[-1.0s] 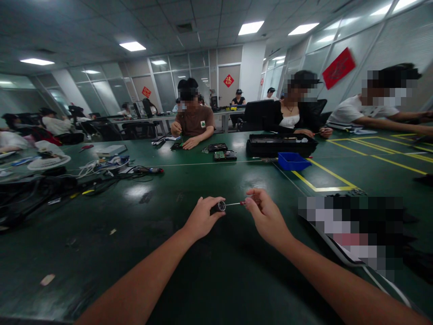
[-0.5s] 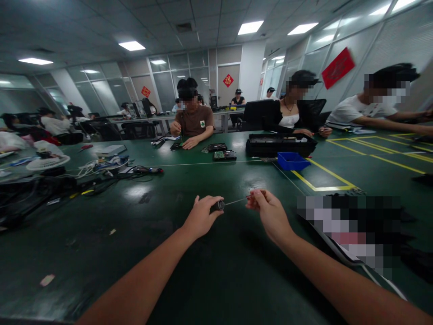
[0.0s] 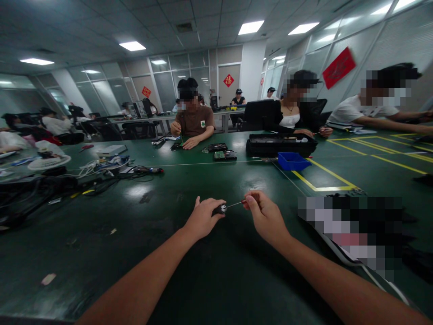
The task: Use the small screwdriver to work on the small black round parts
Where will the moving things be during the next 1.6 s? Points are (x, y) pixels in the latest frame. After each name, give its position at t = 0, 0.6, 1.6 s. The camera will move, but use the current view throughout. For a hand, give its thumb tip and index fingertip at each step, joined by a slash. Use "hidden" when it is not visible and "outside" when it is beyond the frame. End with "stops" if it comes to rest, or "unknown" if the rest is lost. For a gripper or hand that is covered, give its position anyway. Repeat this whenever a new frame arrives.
small black round insert: (223, 208) (234, 222) hidden
left hand: (223, 215)/(227, 203) (219, 207)/(220, 196) (235, 216)/(235, 214)

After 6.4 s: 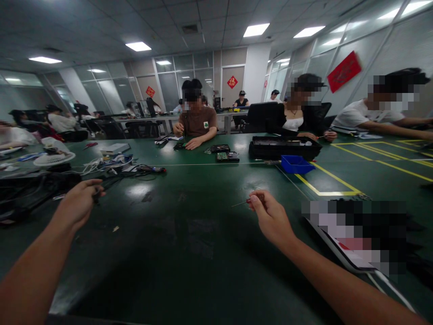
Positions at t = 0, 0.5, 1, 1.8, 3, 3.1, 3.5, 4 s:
small red-handled screwdriver: (248, 201) (247, 207) (245, 204) (246, 207) (250, 201) (250, 201) (249, 197) (254, 193)
black cylindrical housing with silver rim: (97, 194) (163, 202) (221, 209) (222, 210) (222, 207) (222, 208) (222, 207) (228, 250)
small black round insert: hidden hidden (224, 208) (225, 209) (226, 206) (226, 207) (235, 242) (232, 256)
left hand: (100, 191)/(105, 183) (207, 199)/(212, 192) (223, 213)/(229, 205) (226, 215)/(231, 205) (226, 212)/(230, 200) (226, 213)/(230, 202) (224, 214)/(228, 204) (233, 270)/(238, 255)
right hand: (252, 197)/(248, 198) (248, 199)/(246, 205) (250, 198)/(247, 199) (248, 199)/(244, 206) (258, 190)/(253, 197) (259, 190)/(254, 196) (256, 192)/(252, 192) (262, 191)/(257, 191)

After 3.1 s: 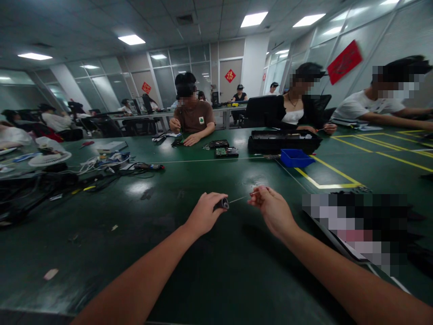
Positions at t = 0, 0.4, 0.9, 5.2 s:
small red-handled screwdriver: (250, 196) (249, 192) (254, 188) (252, 189)
black cylindrical housing with silver rim: (222, 204) (221, 203) (228, 245) hidden
small black round insert: (225, 203) (235, 238) (232, 251) hidden
left hand: (225, 209)/(229, 197) (224, 210)/(228, 200) (233, 265)/(238, 250) unknown

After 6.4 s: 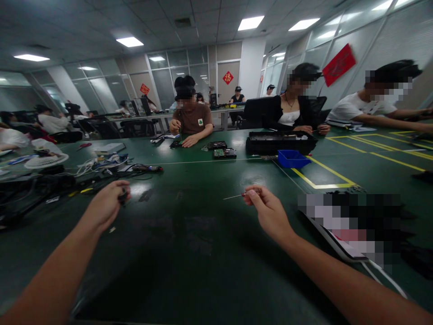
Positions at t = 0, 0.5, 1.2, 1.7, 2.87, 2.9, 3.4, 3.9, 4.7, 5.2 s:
small red-handled screwdriver: (244, 194) (247, 206) (241, 200) (241, 201) (242, 198) (242, 197) (244, 198) (242, 200) (243, 204) (246, 199)
black cylindrical housing with silver rim: (123, 196) (217, 203) (217, 206) stops
left hand: (125, 193)/(130, 185) (217, 201)/(225, 197) (222, 212)/(224, 199) stops
right hand: (249, 191)/(244, 192) (249, 192)/(248, 201) (244, 196)/(242, 197) (244, 196)/(243, 200) (248, 190)/(246, 194) (249, 189)/(247, 194) (249, 190)/(246, 194) (245, 195)/(244, 199) (246, 197)/(242, 200) (252, 187)/(251, 193)

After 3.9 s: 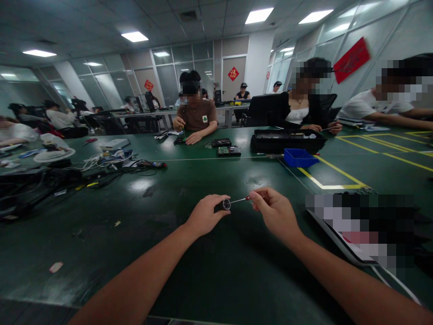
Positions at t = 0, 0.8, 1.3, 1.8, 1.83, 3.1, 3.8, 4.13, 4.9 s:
right hand: (251, 193)/(249, 198) (252, 195)/(247, 198) (258, 185)/(256, 192) (250, 192)/(249, 198) (249, 192)/(248, 199) (259, 184)/(257, 191) (250, 192)/(251, 198) (248, 198)/(244, 200) (253, 190)/(251, 192)

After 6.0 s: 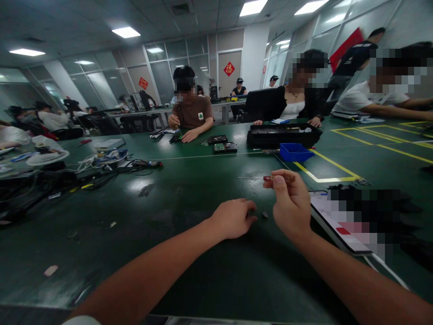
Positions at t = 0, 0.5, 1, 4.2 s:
small red-handled screwdriver: (265, 178) (262, 179) (259, 180) (252, 184)
black cylindrical housing with silver rim: (251, 212) (256, 209) (169, 183) hidden
left hand: (257, 218)/(255, 212) (262, 213)/(259, 210) (173, 175)/(176, 174) unknown
right hand: (276, 175)/(272, 174) (274, 177)/(269, 176) (269, 178)/(265, 177) (259, 180)/(255, 180)

